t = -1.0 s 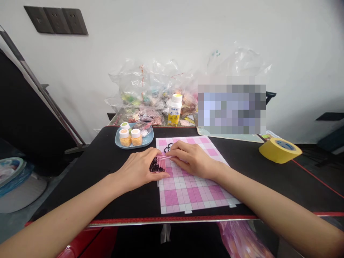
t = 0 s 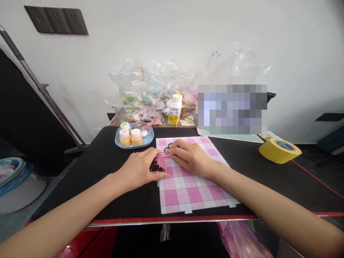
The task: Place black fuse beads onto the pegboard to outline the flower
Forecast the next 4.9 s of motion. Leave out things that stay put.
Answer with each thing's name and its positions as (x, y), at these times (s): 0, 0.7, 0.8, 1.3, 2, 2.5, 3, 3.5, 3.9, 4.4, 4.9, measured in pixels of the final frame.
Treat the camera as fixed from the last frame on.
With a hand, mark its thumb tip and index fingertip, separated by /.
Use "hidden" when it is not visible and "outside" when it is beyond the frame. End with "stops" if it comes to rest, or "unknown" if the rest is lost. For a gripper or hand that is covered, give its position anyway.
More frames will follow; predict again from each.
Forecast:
pink tweezers: (168, 155) (168, 154) (168, 154) (177, 148) (178, 150) stops
right hand: (172, 156)/(167, 154) (172, 156)/(167, 154) (172, 155)/(167, 154) (180, 149)/(175, 148) (179, 151)/(178, 150) stops

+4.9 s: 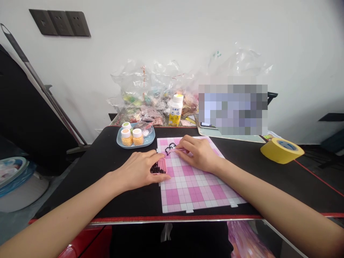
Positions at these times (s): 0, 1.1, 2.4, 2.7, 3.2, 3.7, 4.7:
pink tweezers: (177, 150) (176, 150) (177, 151) (177, 151) (176, 151) (177, 149) (170, 157)
right hand: (178, 151)/(179, 150) (177, 151)/(177, 151) (177, 151)/(177, 151) (177, 152)/(176, 152) (177, 153)/(175, 151) (178, 151)/(175, 149) (172, 158)/(169, 156)

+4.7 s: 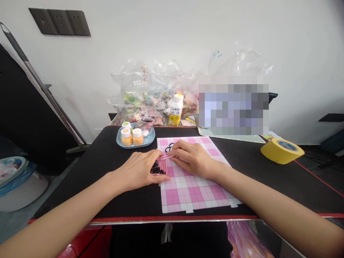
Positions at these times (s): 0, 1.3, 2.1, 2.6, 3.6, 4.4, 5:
pink tweezers: (170, 157) (178, 149) (177, 151) (177, 151) (170, 159) (170, 159) (171, 155)
right hand: (172, 158)/(169, 156) (180, 151)/(178, 150) (178, 153)/(178, 152) (178, 153)/(177, 151) (174, 161)/(168, 158) (173, 161)/(167, 158) (177, 157)/(171, 156)

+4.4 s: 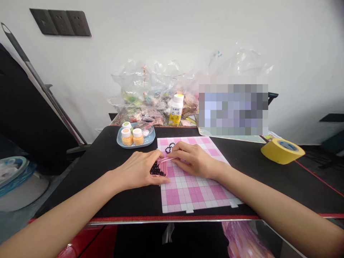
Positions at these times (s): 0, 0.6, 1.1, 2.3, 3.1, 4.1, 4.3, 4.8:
pink tweezers: (170, 158) (172, 155) (178, 150) (178, 151) (178, 151) (171, 160) (171, 160) (171, 157)
left hand: (170, 181)/(163, 161) (169, 180)/(162, 159) (169, 180)/(165, 157) (170, 180)/(169, 155) unknown
right hand: (173, 161)/(167, 158) (177, 157)/(171, 155) (179, 152)/(177, 151) (179, 152)/(180, 152) (179, 152)/(179, 151) (173, 163)/(170, 160) (172, 163)/(169, 160) (174, 159)/(171, 157)

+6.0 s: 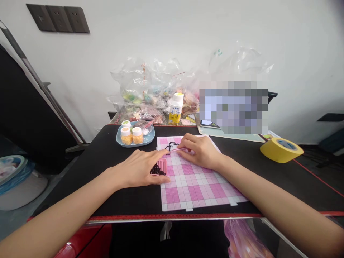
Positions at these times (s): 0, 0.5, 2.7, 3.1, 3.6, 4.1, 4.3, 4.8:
pink tweezers: (179, 149) (178, 149) (221, 115) (217, 118) (218, 114) (173, 148) (172, 156) (171, 160)
left hand: (170, 180)/(170, 152) (170, 180)/(171, 153) (170, 181)/(165, 156) (169, 181)/(163, 162) (169, 181)/(163, 162) (173, 180)/(165, 159) stops
right hand: (179, 151)/(180, 149) (179, 151)/(179, 149) (221, 115)/(222, 117) (217, 121)/(218, 121) (217, 115)/(217, 116) (175, 151)/(173, 150) (174, 157)/(172, 156) (172, 162)/(169, 160)

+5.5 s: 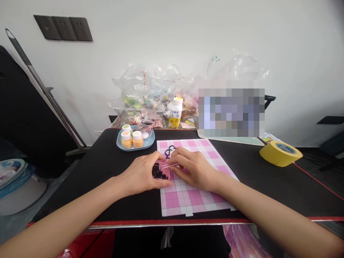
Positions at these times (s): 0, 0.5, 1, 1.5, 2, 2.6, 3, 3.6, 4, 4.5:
pink tweezers: (171, 165) (170, 165) (180, 148) (178, 154) stops
left hand: (174, 185)/(166, 165) (174, 184)/(166, 165) (168, 185)/(165, 160) (167, 186)/(166, 162) (166, 180)/(161, 168) (168, 185)/(163, 164) (167, 186)/(165, 163) (167, 187)/(164, 165) stops
right hand: (172, 167)/(169, 166) (172, 167)/(169, 166) (183, 149)/(181, 149) (178, 155)/(176, 155) stops

